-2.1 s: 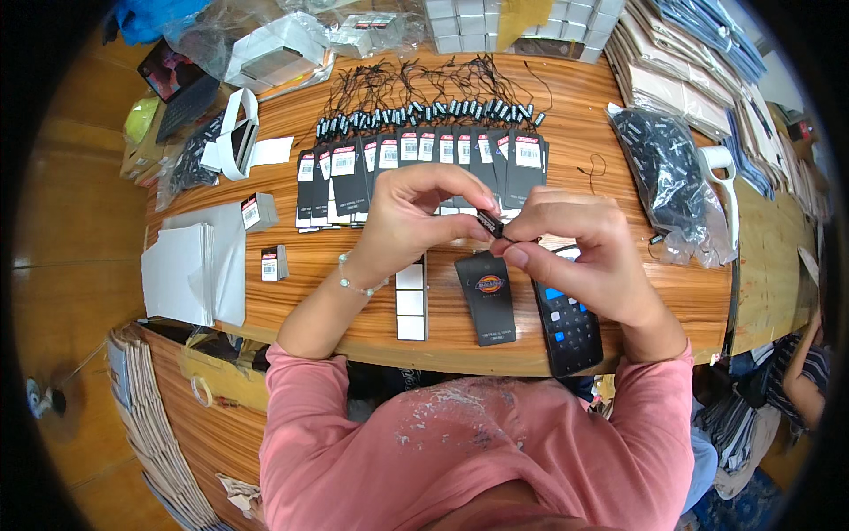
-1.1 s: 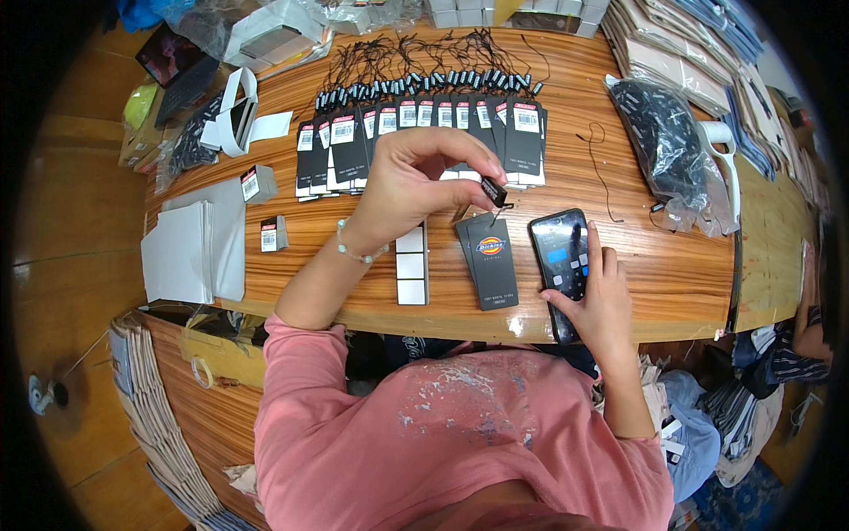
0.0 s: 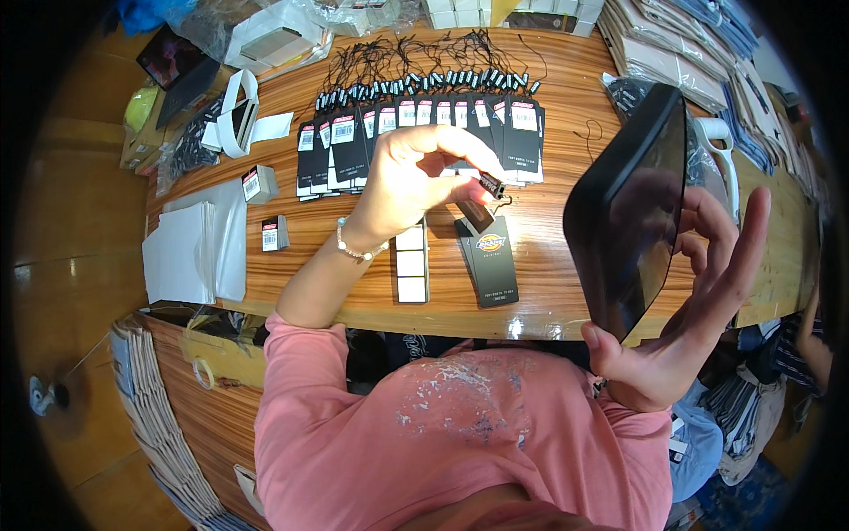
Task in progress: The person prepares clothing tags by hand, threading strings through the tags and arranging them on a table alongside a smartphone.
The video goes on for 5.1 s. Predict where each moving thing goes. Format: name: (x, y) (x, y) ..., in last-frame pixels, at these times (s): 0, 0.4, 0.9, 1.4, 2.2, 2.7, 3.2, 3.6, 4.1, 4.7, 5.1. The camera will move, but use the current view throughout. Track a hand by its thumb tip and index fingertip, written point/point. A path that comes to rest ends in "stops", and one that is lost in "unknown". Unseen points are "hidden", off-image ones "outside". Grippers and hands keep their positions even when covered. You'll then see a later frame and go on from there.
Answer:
black hang tag with string seal: (475, 210) (479, 208) (472, 207) (474, 172) (442, 202) (409, 195) (156, 205) (103, 272) (112, 269) (103, 275) (115, 271)
black smartphone: (627, 212) (641, 218) (622, 209) (586, 220) (591, 237) (589, 232) (455, 66) (209, 104) (193, 90) (193, 84) (184, 84)
left hand: (478, 173)/(489, 162) (479, 176)/(490, 159) (479, 171)/(491, 157) (477, 172)/(480, 147) (450, 164)/(451, 134) (426, 162)/(423, 122) (117, 176)/(114, 151) (86, 309)/(78, 287) (96, 323)/(87, 300) (93, 325)/(86, 308) (93, 338)/(83, 318)
right hand: (583, 327)/(756, 188) (591, 346)/(780, 196) (585, 320)/(754, 181) (584, 251)/(625, 169) (593, 245)/(627, 188) (579, 255)/(620, 193) (454, 123)/outside (192, 110)/(210, 97) (204, 75)/(205, 75) (192, 69)/(204, 68) (177, 83)/(184, 88)

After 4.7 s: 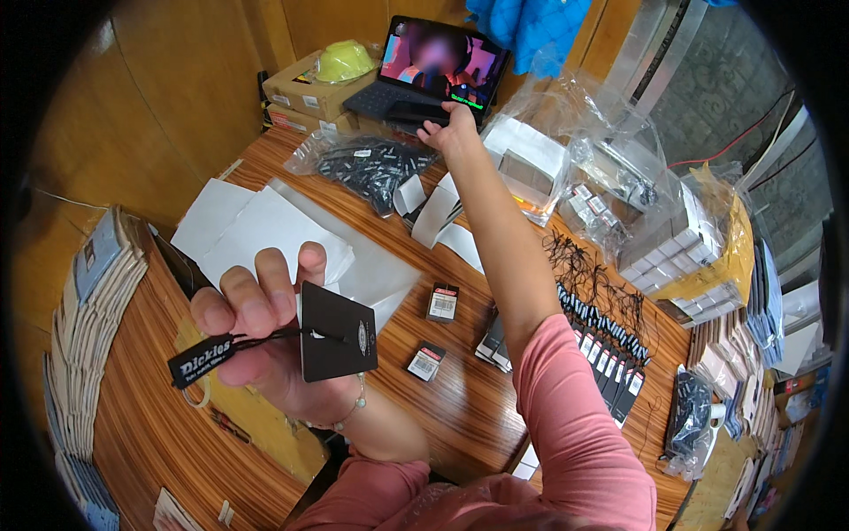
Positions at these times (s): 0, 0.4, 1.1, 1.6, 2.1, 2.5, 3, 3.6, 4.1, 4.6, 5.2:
black hang tag with string seal: (334, 333) (367, 350) (431, 390) (573, 389) (538, 411) (558, 324) (504, 338) (496, 392) (545, 417) (643, 508) outside
left hand: (229, 388)/(217, 329) (223, 422)/(203, 352) (287, 474)/(265, 397) (599, 324)/(613, 302) (602, 313)/(614, 290) (549, 295)/(551, 266) (479, 273)/(470, 242) (560, 310)/(549, 280) (630, 411)/(630, 381) (725, 521)/(731, 507) outside
right hand: (441, 102)/(439, 108) (432, 104)/(421, 109) (624, 489)/(618, 451) (619, 480)/(636, 462) (615, 476)/(635, 461) (615, 476)/(641, 458) (677, 449)/(708, 444) (689, 429)/(691, 426) (727, 487)/(730, 480) outside outside

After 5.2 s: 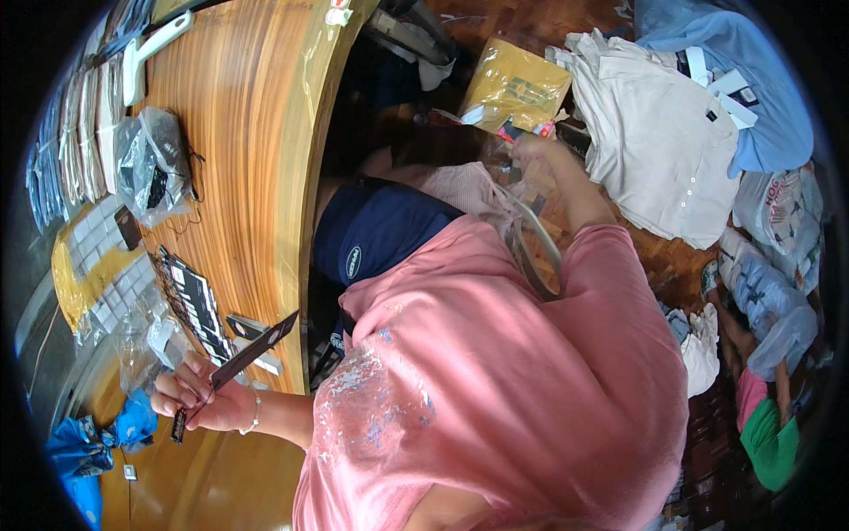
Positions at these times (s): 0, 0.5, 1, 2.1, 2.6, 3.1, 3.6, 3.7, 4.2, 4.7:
black hang tag with string seal: (252, 352) (226, 361) (240, 426) (181, 455) (221, 466) (222, 480) (228, 450) (227, 447) (269, 465) (261, 467)
left hand: (189, 429)/(175, 406) (186, 440)/(174, 423) (221, 440)/(214, 439) (185, 458)/(178, 452) (204, 464)/(200, 461) (225, 480)/(217, 478) (205, 472)/(204, 469) (205, 470)/(203, 465) (259, 489)/(254, 486) (248, 498)/(244, 495)
right hand: (511, 153)/(514, 153) (505, 163)/(508, 160) (521, 138)/(525, 142) (118, 378)/(110, 352) (116, 384)/(112, 379) (180, 342)/(170, 342) (128, 353)/(127, 349) (128, 356)/(125, 355) (110, 326)/(100, 341) (161, 161)/(131, 144)

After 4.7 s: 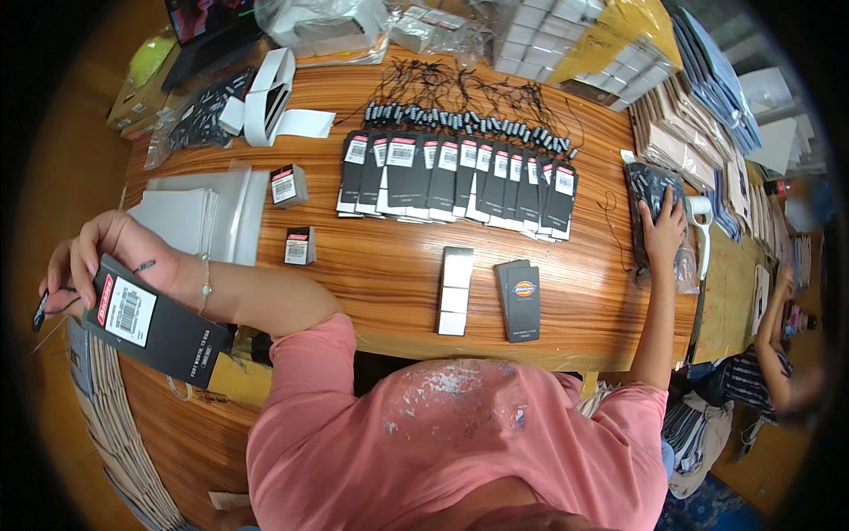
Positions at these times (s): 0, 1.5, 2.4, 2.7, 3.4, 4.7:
black hang tag with string seal: (155, 323) (291, 241) (480, 188) (476, 195) (478, 200) (498, 218)
metal thread snips with ribbon: hidden hidden (665, 224) (634, 226) (628, 225) (639, 239)
clear bag of black string seals: (659, 219) (680, 247) stops
left hand: (49, 315)/(51, 300) (164, 153)/(170, 129) (537, 132)/(541, 107) (536, 155)/(546, 132) (532, 159)/(548, 139) (554, 176)/(568, 153)
right hand: (643, 202)/(670, 185) (650, 168)/(649, 165) (663, 176)/(657, 164) (616, 204)/(608, 205) (609, 200)/(594, 199) (622, 212)/(604, 210)

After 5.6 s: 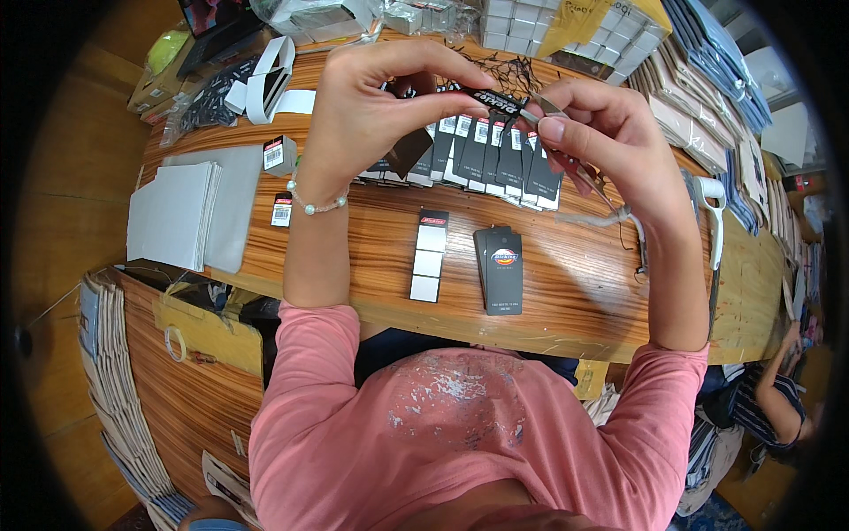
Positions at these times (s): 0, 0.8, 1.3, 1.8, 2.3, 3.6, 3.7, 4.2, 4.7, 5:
black hang tag with string seal: (410, 151) (439, 115) (395, 140) (399, 139) (417, 135) (401, 164) (406, 150) (401, 144) (399, 154) (401, 163)
metal thread snips with ribbon: (576, 159) (576, 170) (544, 165) (531, 145) (538, 148) (549, 159) (539, 152) (497, 112) (503, 121) (510, 127)
left hand: (465, 108)/(473, 81) (461, 110)/(466, 84) (389, 99)/(387, 74) (407, 96)/(399, 72) (436, 113)/(444, 88) (448, 125)/(455, 96) (442, 120)/(449, 96) (406, 92)/(405, 71) (416, 103)/(411, 80) (415, 110)/(409, 86)
right hand: (542, 124)/(529, 129) (543, 142)/(522, 133) (507, 135)/(487, 140) (501, 130)/(492, 135) (512, 133)/(490, 126) (518, 142)/(495, 139) (515, 148)/(491, 141) (503, 134)/(490, 130) (508, 152)/(482, 137) (515, 159)/(488, 144)

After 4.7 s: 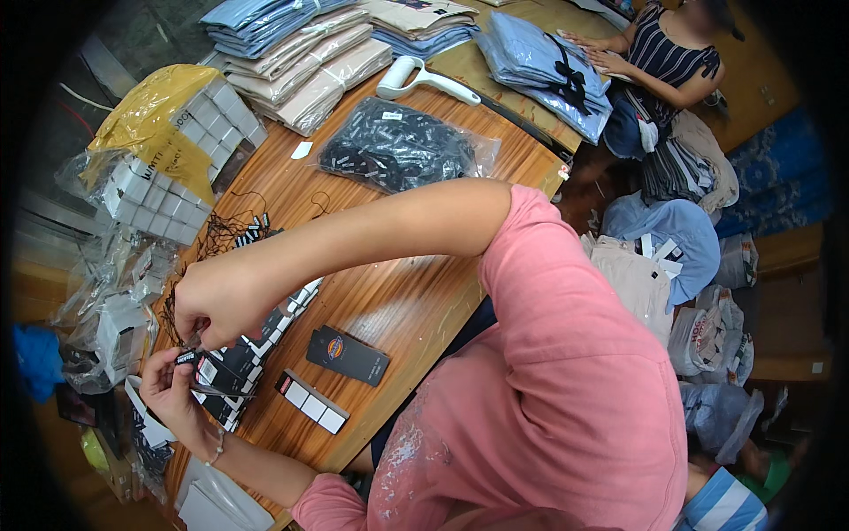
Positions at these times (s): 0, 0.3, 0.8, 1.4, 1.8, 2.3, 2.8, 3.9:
black hang tag with string seal: (212, 388) (219, 390) (213, 371) (220, 365) (211, 368) (208, 368) (212, 376) (211, 376)
metal thread snips with ribbon: (198, 332) (201, 332) (225, 302) (228, 296) (228, 297) (220, 298) stops
left hand: (183, 358)/(170, 348) (187, 363)/(174, 351) (194, 337)/(196, 328) (188, 337)/(195, 333) stops
right hand: (215, 345)/(207, 348) (219, 346)/(212, 348) (226, 318)/(217, 314) (226, 314)/(222, 309) (227, 311)/(221, 304) (221, 314)/(221, 313) stops

